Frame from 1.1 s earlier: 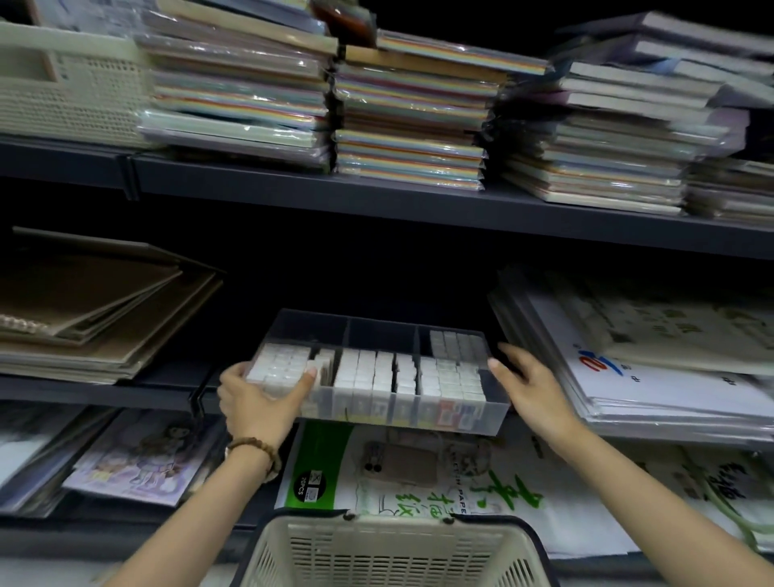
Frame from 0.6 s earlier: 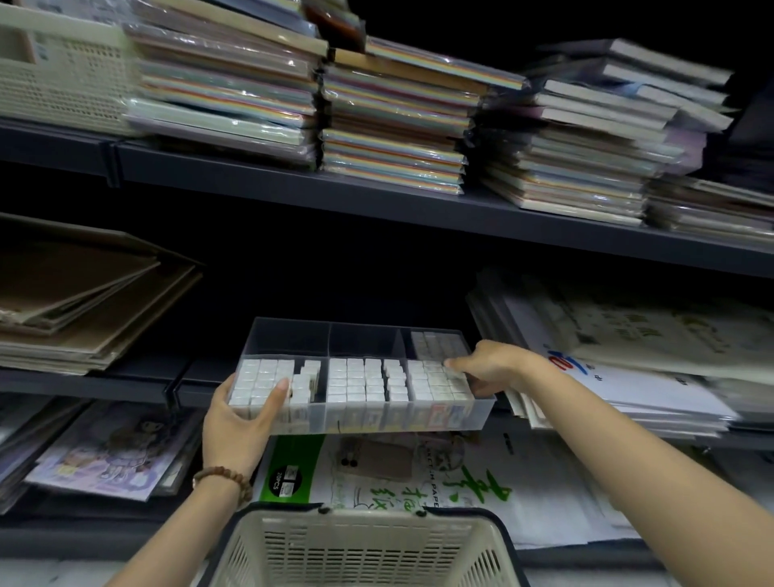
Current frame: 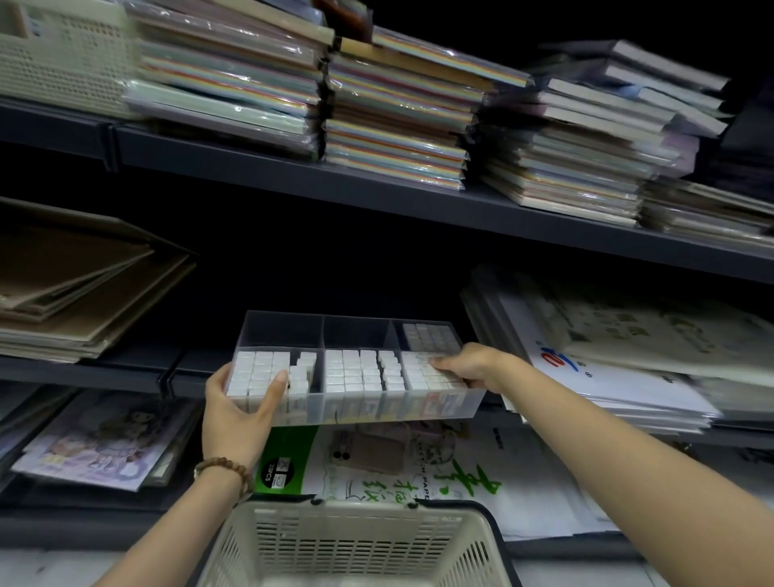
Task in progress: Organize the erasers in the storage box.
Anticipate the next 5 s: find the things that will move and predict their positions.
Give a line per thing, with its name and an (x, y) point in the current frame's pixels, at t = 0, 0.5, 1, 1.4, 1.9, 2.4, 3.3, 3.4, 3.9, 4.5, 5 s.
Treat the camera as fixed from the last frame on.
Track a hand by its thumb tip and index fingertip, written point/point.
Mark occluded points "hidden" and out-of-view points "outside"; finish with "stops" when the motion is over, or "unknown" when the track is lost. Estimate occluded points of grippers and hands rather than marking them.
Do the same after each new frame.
left hand: (286, 374)/(235, 358) (408, 426)/(407, 354) (389, 424)/(385, 352) (306, 399)/(282, 328) (290, 399)/(221, 332) (381, 421)/(382, 367) (338, 398)/(329, 331) (311, 399)/(290, 332) (293, 406)/(251, 337) (292, 409)/(256, 340) (313, 412)/(313, 344)
right hand: (426, 359)/(440, 363) (439, 356)/(434, 341) (390, 357)/(400, 373) (370, 379)/(388, 352) (373, 382)/(385, 351) (394, 353)/(391, 355) (373, 357)/(396, 356) (373, 358)/(399, 358) (353, 367)/(384, 363) (362, 362)/(389, 356) (331, 347)/(332, 339)

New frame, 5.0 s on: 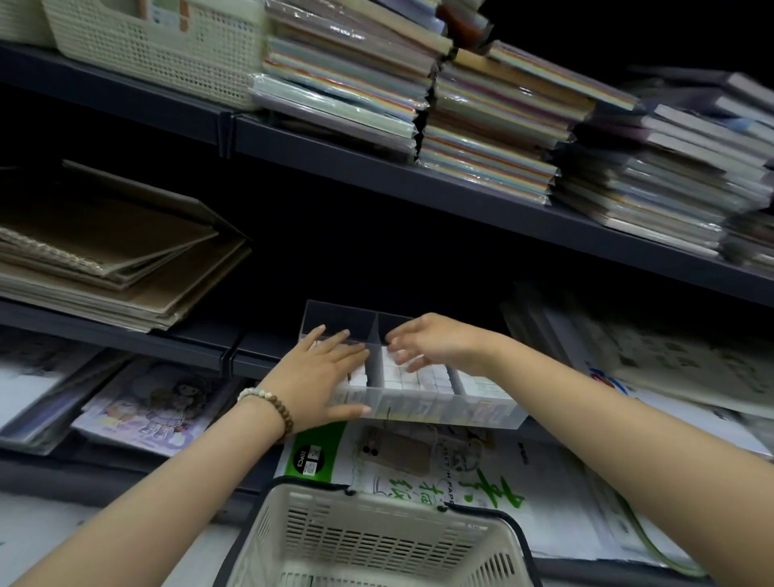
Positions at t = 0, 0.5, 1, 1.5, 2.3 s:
small bunch of white erasers: (358, 375) (358, 362) (356, 367) (356, 367) (358, 352)
left hand: (374, 406)/(373, 340) (353, 390)/(320, 318) (343, 395)/(311, 340) (342, 395)/(307, 339) (340, 378)/(307, 321)
right hand: (393, 344)/(390, 336) (346, 335)/(355, 362) (345, 356)/(363, 363) (351, 364)/(362, 362) (422, 303)/(418, 299)

